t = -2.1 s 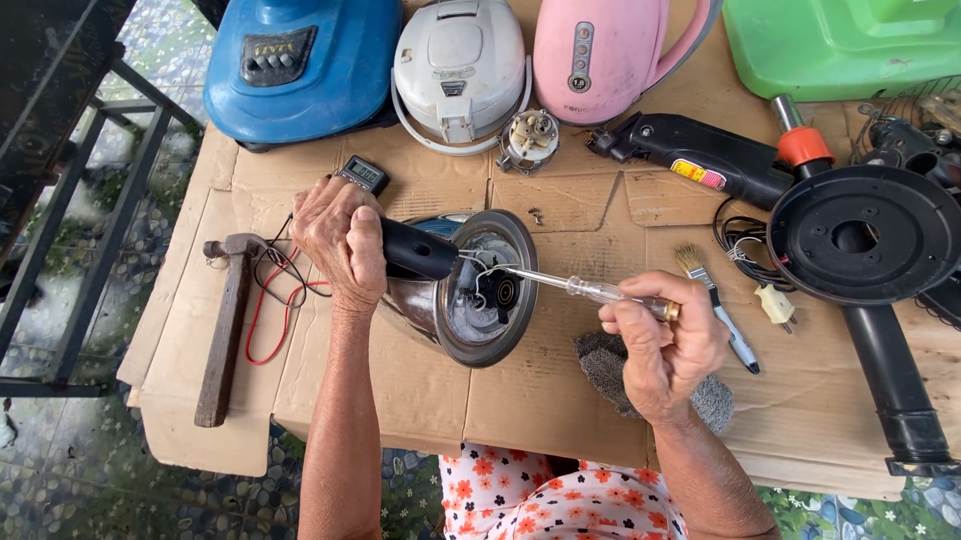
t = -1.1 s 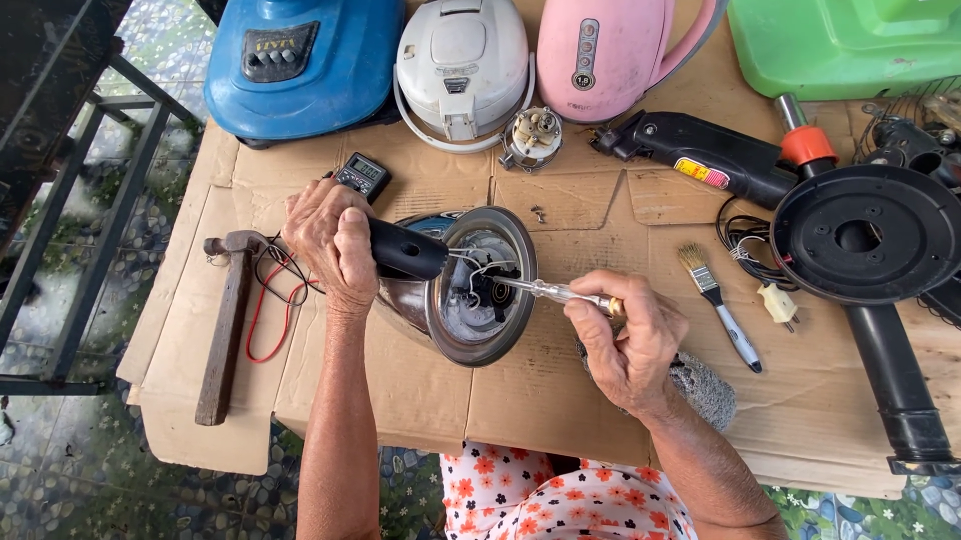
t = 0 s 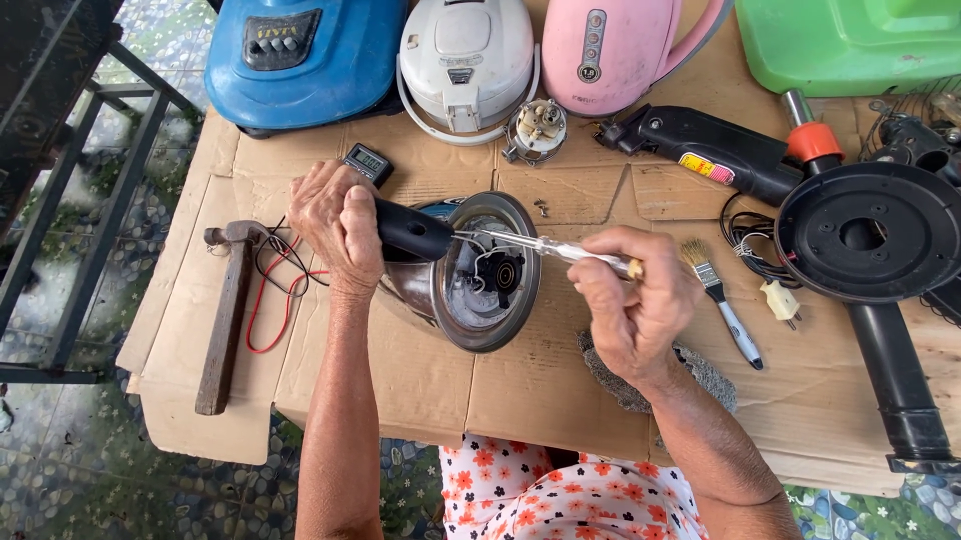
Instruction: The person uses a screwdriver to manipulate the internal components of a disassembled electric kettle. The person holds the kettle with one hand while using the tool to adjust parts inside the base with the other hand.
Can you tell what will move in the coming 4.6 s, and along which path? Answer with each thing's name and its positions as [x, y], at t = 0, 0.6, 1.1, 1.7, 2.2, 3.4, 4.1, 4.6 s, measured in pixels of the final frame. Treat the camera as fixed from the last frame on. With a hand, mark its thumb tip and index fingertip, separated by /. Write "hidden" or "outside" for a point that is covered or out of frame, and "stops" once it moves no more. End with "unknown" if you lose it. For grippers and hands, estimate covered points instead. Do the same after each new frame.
steel electric kettle with black handle: [444, 267] [477, 197] stops
clear tester screwdriver: [565, 251] [595, 180] [594, 166] [593, 188] [597, 191] [583, 192] [596, 185] [598, 180]
left hand: [362, 189]/[373, 211] [426, 101]/[424, 138] [422, 96]/[419, 127] [414, 99]/[417, 130] [422, 95]/[424, 127] stops
right hand: [589, 254]/[592, 238] [624, 168]/[624, 168] [623, 153]/[623, 152] [628, 177]/[627, 178] [624, 179]/[628, 173] [604, 174]/[608, 174] [618, 169]/[621, 169] [624, 163]/[626, 164]

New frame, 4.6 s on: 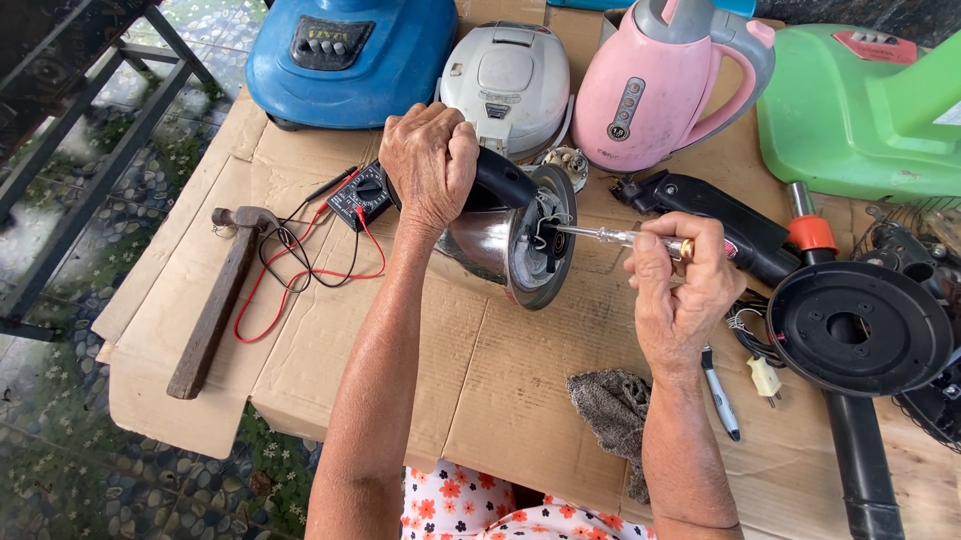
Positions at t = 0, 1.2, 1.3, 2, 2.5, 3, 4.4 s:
clear tester screwdriver: [620, 237] [623, 220] [636, 218] [606, 223] [618, 224] [622, 225] [622, 252]
left hand: [465, 128]/[458, 155] [462, 129]/[455, 158] [459, 131]/[454, 158] [464, 131]/[456, 157] [462, 132]/[454, 160] [458, 134]/[451, 161] [437, 151]/[437, 172]
right hand: [648, 226]/[649, 227] [653, 209]/[656, 210] [664, 211]/[665, 212] [632, 225]/[634, 221] [643, 213]/[645, 213] [653, 212]/[652, 217] [645, 237]/[648, 245]

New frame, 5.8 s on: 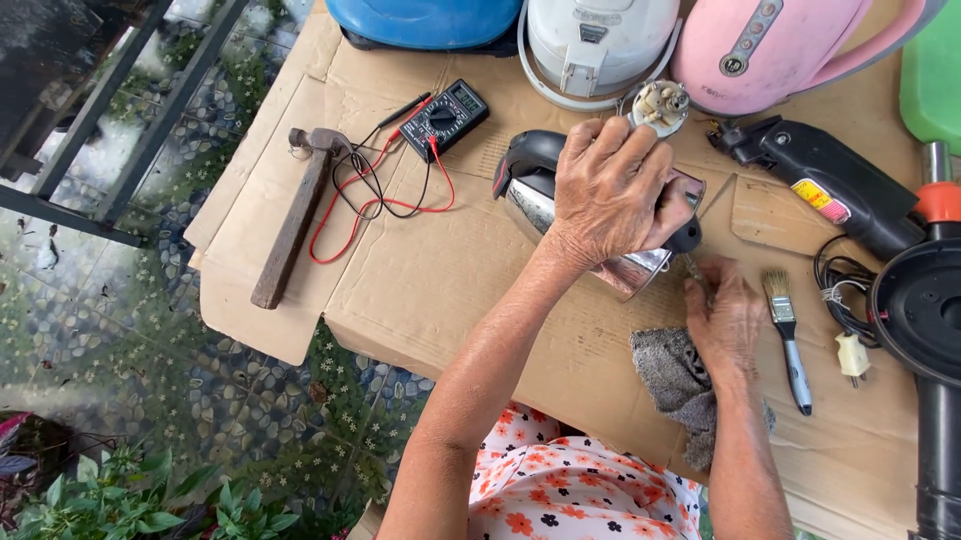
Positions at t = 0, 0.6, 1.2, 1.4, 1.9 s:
left hand: [678, 173]/[651, 179] [682, 173]/[650, 178] [628, 188]/[637, 181] [626, 188]/[639, 180] [652, 159]/[660, 158]
right hand: [692, 281]/[703, 268] [704, 277]/[712, 262] [700, 274]/[705, 261] [695, 271]/[702, 258] [607, 231]/[651, 171]

